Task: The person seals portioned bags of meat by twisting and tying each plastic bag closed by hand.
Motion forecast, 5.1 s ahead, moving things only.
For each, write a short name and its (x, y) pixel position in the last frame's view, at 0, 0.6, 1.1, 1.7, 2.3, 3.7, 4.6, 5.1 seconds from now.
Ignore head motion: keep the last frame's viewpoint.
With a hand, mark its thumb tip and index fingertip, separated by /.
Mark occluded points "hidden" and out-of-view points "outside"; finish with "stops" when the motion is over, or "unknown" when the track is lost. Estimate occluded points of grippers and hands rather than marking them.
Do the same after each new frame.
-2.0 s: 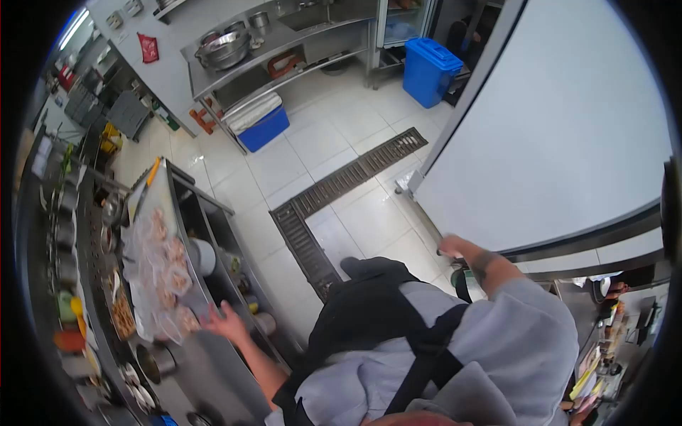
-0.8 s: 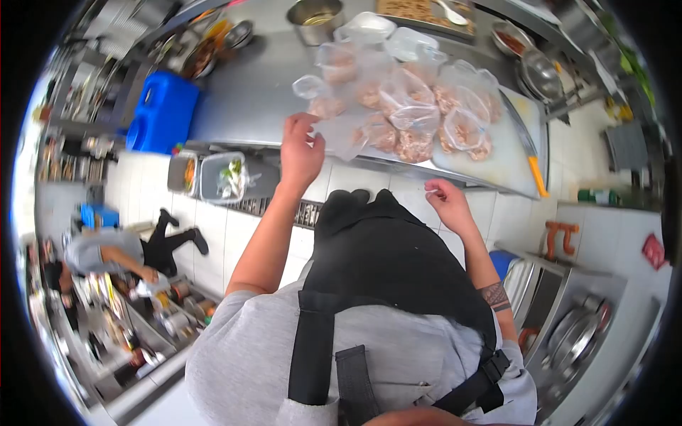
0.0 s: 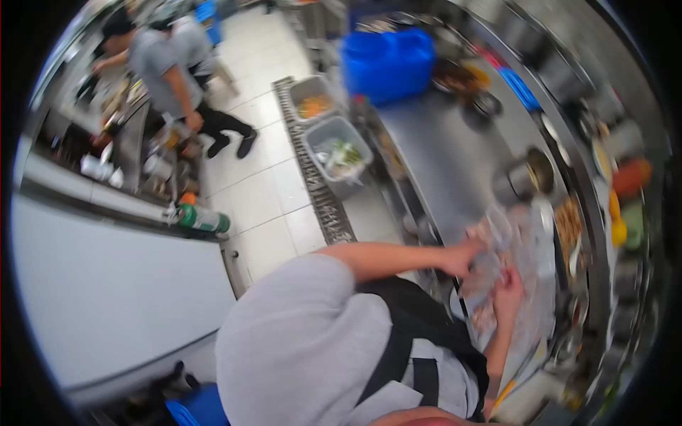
clear plastic bag of meat: (482, 275) (499, 284) (517, 309) (508, 306) (479, 236) (538, 263) (485, 279) (487, 282)
left hand: (469, 280)/(490, 247) (481, 295)/(486, 287) (507, 313)/(501, 309) (521, 290)/(512, 298) (494, 241)/(486, 246) (498, 271)/(502, 269) (479, 274)/(489, 276) (486, 276)/(491, 274)
right hand: (498, 285)/(501, 271) (502, 291)/(516, 260) (539, 287)/(534, 283) (534, 291)/(530, 286) (504, 251)/(501, 229) (521, 247)/(515, 246) (487, 279)/(483, 280) (494, 278)/(490, 277)

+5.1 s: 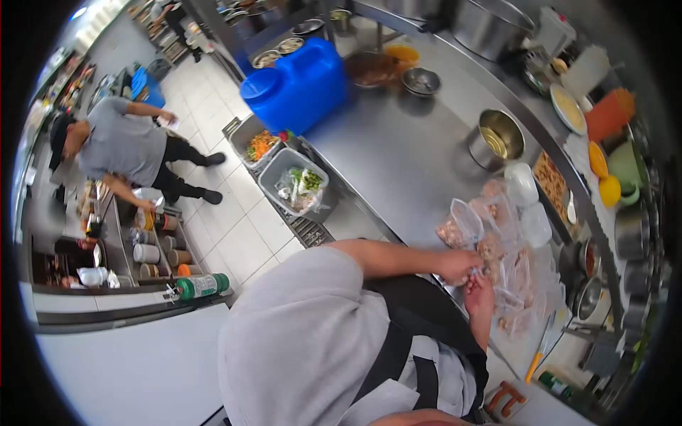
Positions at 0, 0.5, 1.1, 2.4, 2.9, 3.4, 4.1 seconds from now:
clear plastic bag of meat: (470, 281) (464, 277) (453, 280) (464, 288) (476, 268) (437, 213) (354, 117)
left hand: (469, 274)/(475, 270) (468, 269)/(474, 267) (468, 270)/(473, 267) (471, 277)/(478, 277) (471, 275)/(470, 269) (429, 210)/(435, 200) (460, 221)/(462, 213)
right hand: (480, 271)/(476, 271) (478, 271)/(476, 270) (472, 275)/(476, 274) (483, 277)/(483, 275) (490, 256)/(487, 257) (465, 214)/(462, 212) (483, 234)/(483, 229)

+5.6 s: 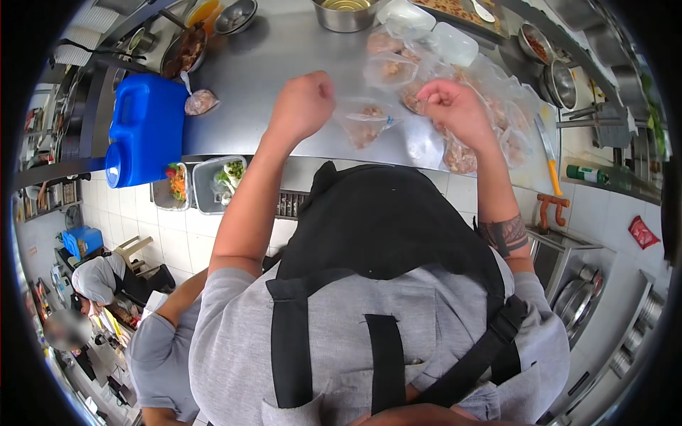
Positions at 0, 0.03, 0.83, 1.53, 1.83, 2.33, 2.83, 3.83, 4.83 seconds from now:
clear plastic bag of meat: (364, 122) (365, 122) (358, 124) (365, 123) (370, 123) (367, 114) (364, 158) (358, 23) (435, 89)
left hand: (326, 100)/(325, 95) (329, 99)/(328, 94) (371, 114)/(372, 107) (364, 104)/(369, 116) (362, 102)/(365, 114) (378, 115)/(376, 115) (376, 135)/(377, 145) (359, 58)/(366, 58) (398, 132)/(407, 129)
right hand: (422, 113)/(419, 102) (413, 114)/(411, 101) (347, 59)/(350, 53) (383, 64)/(384, 69) (393, 54)/(398, 46) (400, 106)/(384, 104) (405, 119)/(395, 118) (412, 112)/(405, 117) (406, 126)/(403, 139)

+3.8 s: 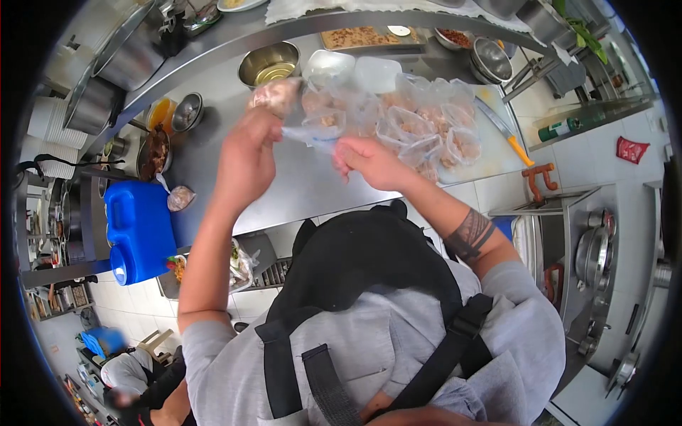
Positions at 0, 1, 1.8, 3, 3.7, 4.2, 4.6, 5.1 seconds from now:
clear plastic bag of meat: (275, 98) (311, 150) (310, 187) (315, 191) (313, 185) (310, 193) (309, 192) (293, 199)
left hand: (273, 136)/(278, 134) (314, 188)/(321, 182) (319, 173)/(319, 168) (320, 174)/(320, 170) (323, 173)/(322, 170) (324, 176)/(329, 178) (327, 179)/(328, 173) (319, 180)/(319, 173)
right hand: (339, 159)/(336, 166) (329, 177)/(331, 188) (323, 170)/(324, 171) (323, 178)/(322, 174) (327, 175)/(323, 160) (325, 182)/(326, 175) (333, 174)/(334, 170) (315, 174)/(316, 169)

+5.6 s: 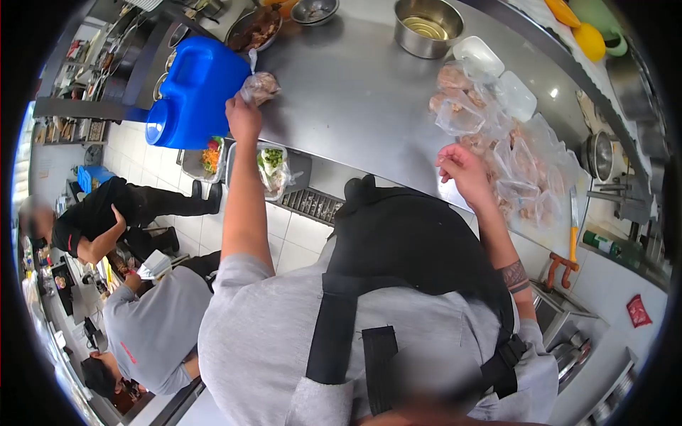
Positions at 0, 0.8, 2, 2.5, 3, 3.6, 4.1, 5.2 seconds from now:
clear plastic bag of meat: (456, 111) (452, 110) (427, 127) (428, 155) (425, 161) (421, 196) (406, 170) (424, 161)
left hand: (252, 103)/(245, 94) (439, 100)/(433, 96) (435, 153)/(439, 133) (435, 136)/(431, 143) (424, 160)/(424, 161) (424, 171)/(429, 179) (411, 156)/(409, 162) (422, 150)/(425, 148)
right hand: (440, 159)/(440, 159) (486, 108)/(484, 104) (430, 120)/(423, 114) (466, 105)/(464, 107) (447, 177)/(441, 172) (454, 172)/(457, 170) (440, 174)/(435, 169) (431, 153)/(432, 150)

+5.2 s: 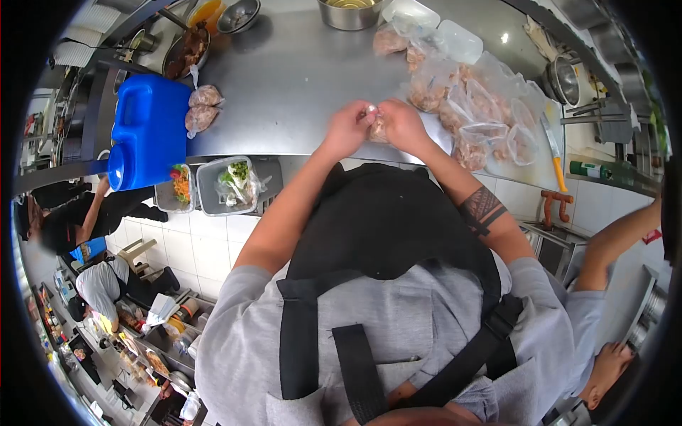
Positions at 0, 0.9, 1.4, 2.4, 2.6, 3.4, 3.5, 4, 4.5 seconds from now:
clear plastic bag of meat: (377, 128) (393, 128) (390, 131) (382, 137) stops
left hand: (371, 118)/(375, 115) (381, 115)/(386, 110) (381, 117)/(381, 112) (382, 125)/(385, 125) (384, 127)/(388, 128) (383, 127)/(383, 127) (383, 126)/(383, 128) (383, 127)/(384, 133) (383, 126)/(384, 128)
right hand: (381, 117)/(381, 115) (391, 112)/(385, 110) (387, 121)/(384, 119) (388, 129)/(390, 125) (387, 132)/(391, 130) (385, 131)/(390, 131) (385, 131)/(390, 130) (387, 135)/(393, 132) (390, 131)/(394, 130)

